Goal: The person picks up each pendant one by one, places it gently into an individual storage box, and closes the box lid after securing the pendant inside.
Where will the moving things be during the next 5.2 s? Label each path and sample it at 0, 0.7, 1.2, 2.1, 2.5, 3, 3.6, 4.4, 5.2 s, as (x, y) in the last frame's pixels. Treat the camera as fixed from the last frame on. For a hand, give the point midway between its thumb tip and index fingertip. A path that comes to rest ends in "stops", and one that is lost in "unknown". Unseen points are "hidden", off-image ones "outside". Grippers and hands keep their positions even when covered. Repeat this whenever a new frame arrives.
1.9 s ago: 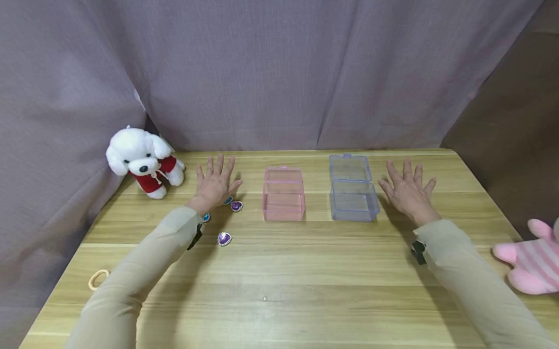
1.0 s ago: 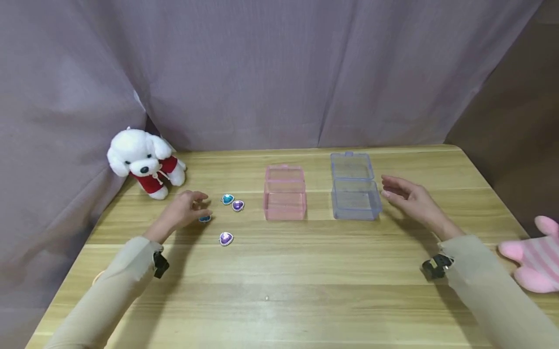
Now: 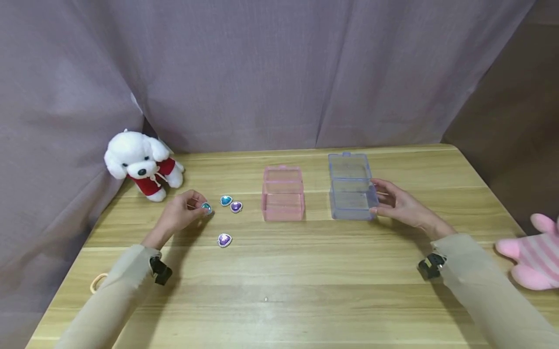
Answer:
blue heart pendant: (207, 207) (319, 177) (354, 187) (363, 196) (365, 202) (364, 204) (364, 209) stops
left hand: (218, 206) (327, 175) (363, 184) (373, 195) (373, 200) (372, 203) (370, 206) (368, 206) (361, 186)

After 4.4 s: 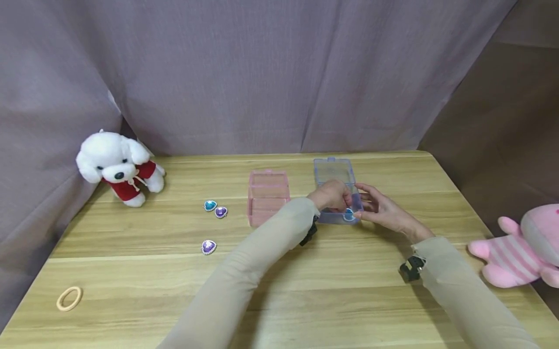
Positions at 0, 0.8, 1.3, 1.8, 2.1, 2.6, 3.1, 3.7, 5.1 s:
blue heart pendant: (211, 206) (211, 206) (211, 206) (210, 205) (210, 202) (231, 174) (315, 177) (346, 189) (347, 200)
left hand: (353, 209) (346, 190) (237, 187) (220, 205) (219, 202) (241, 175) (321, 174) (353, 188) (355, 198)

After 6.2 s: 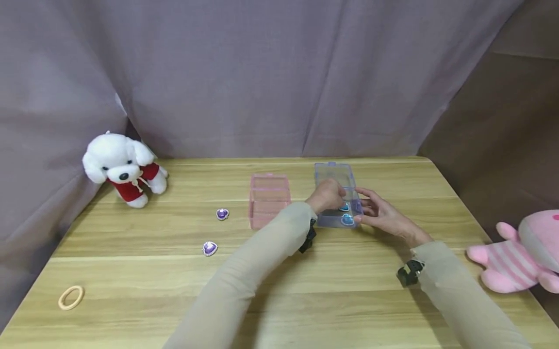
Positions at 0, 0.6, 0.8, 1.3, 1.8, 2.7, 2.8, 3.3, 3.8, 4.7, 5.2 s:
purple heart pendant: (210, 248) (210, 248) (210, 248) (210, 248) (211, 246) (247, 203) (256, 200) (277, 206) (282, 212) (281, 220) (281, 221)
left hand: (353, 199) (287, 181) (247, 201) (224, 238) (223, 245) (258, 201) (265, 199) (286, 203) (290, 210) (290, 215) (258, 193)
right hand: (364, 202) (365, 189) (341, 191) (299, 202) stops

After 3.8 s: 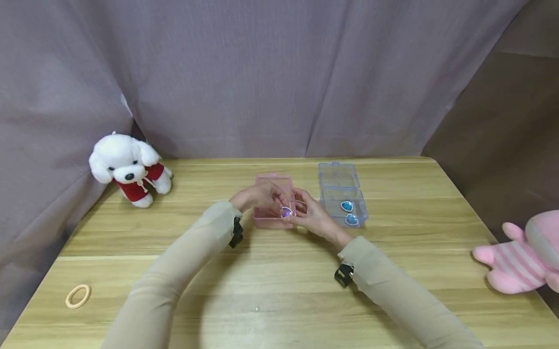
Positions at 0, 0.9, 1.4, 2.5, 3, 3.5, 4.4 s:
purple heart pendant: (227, 214) (227, 214) (227, 214) (227, 213) (244, 190) (268, 190) (277, 197)
left hand: (294, 210) (294, 216) (262, 193) (239, 212) (258, 190) (279, 188) (288, 196)

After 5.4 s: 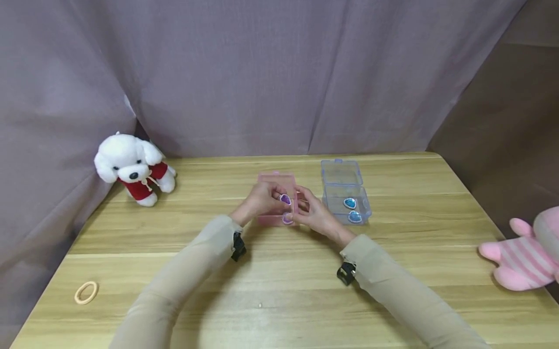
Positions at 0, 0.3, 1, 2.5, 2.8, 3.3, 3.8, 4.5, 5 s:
left hand: (296, 202) (296, 204) (301, 204) (295, 201) (293, 199) (263, 174) (264, 166) (265, 200) (265, 201)

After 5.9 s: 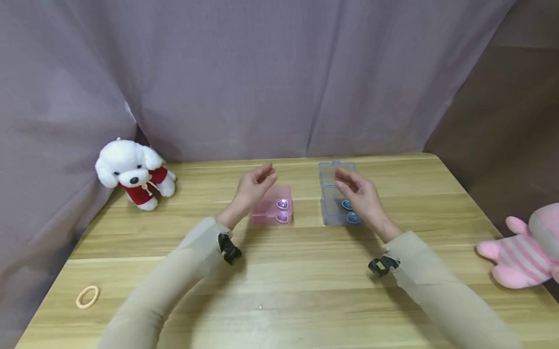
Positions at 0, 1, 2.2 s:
left hand: (283, 171) (330, 170) (334, 198)
right hand: (344, 178) (370, 201) (371, 195)

